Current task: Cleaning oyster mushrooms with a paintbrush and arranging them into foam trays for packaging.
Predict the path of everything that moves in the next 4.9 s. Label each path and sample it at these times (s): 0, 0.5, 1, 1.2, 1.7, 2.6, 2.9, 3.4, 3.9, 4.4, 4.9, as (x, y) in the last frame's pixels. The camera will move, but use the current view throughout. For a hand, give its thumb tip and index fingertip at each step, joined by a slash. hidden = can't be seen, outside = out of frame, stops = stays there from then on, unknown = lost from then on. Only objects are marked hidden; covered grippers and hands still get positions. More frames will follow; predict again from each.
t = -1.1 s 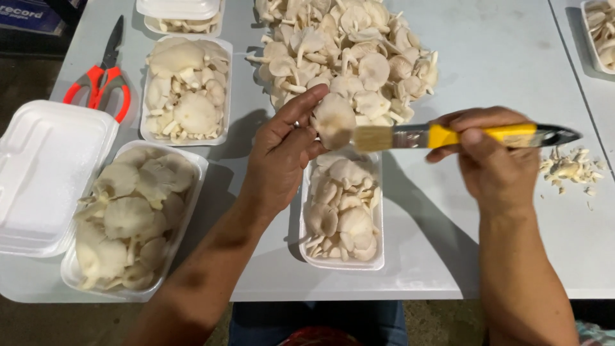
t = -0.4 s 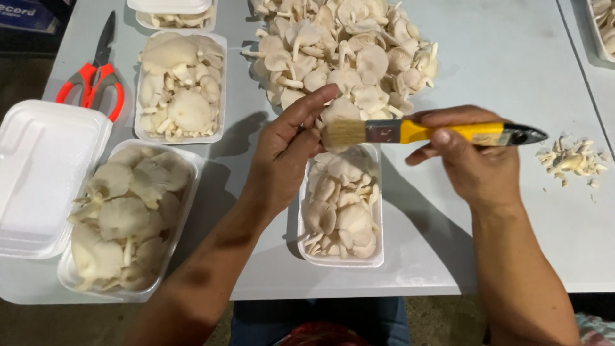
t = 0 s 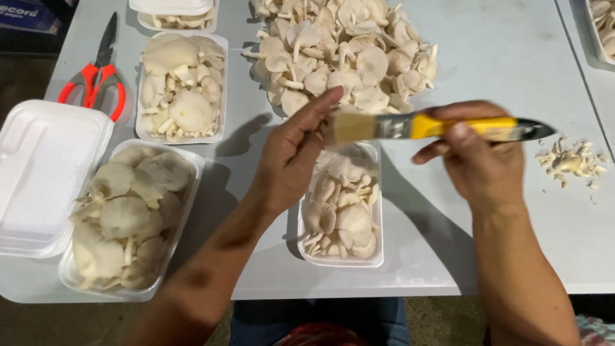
yellow-handled paintbrush: (440, 128) (441, 130) (472, 117) (422, 139) (436, 143) (420, 136) (462, 114) (502, 100) (491, 106) (492, 107) (452, 130)
cream oyster mushroom: (342, 121) (341, 120) (333, 118) (334, 118) (333, 116) (330, 118) (328, 121) (336, 130) (340, 148) (347, 151) hidden
left hand: (320, 131)/(335, 92) (315, 130)/(335, 89) (310, 129)/(324, 85) (310, 125)/(327, 87) (309, 124)/(322, 86) (320, 122)/(326, 94) (318, 120)/(323, 92) (322, 127)/(328, 111) (327, 142)/(330, 134) (340, 131)/(349, 132) (354, 150)/(352, 157)
right hand: (457, 130)/(444, 117) (459, 127)/(445, 121) (478, 119)/(466, 109) (424, 142)/(412, 131) (438, 145)/(428, 134) (437, 140)/(422, 126) (463, 113)/(455, 107) (497, 87)/(494, 87) (480, 95)/(477, 94) (479, 96)/(475, 97) (433, 124)/(430, 130)

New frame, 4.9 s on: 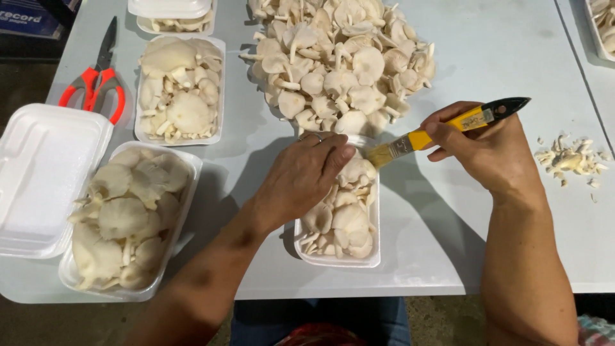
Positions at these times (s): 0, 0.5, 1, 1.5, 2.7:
yellow-handled paintbrush: (447, 130) (455, 125) (442, 132) (462, 124) (483, 111)
left hand: (348, 151)/(347, 157) (352, 156)/(348, 153) (343, 146)/(342, 148) (322, 108)/(324, 99) (334, 51)/(322, 21)
right hand: (428, 124)/(425, 130) (436, 122)/(435, 122) (420, 129)/(420, 131) (443, 120)/(440, 122) (464, 102)/(459, 107)

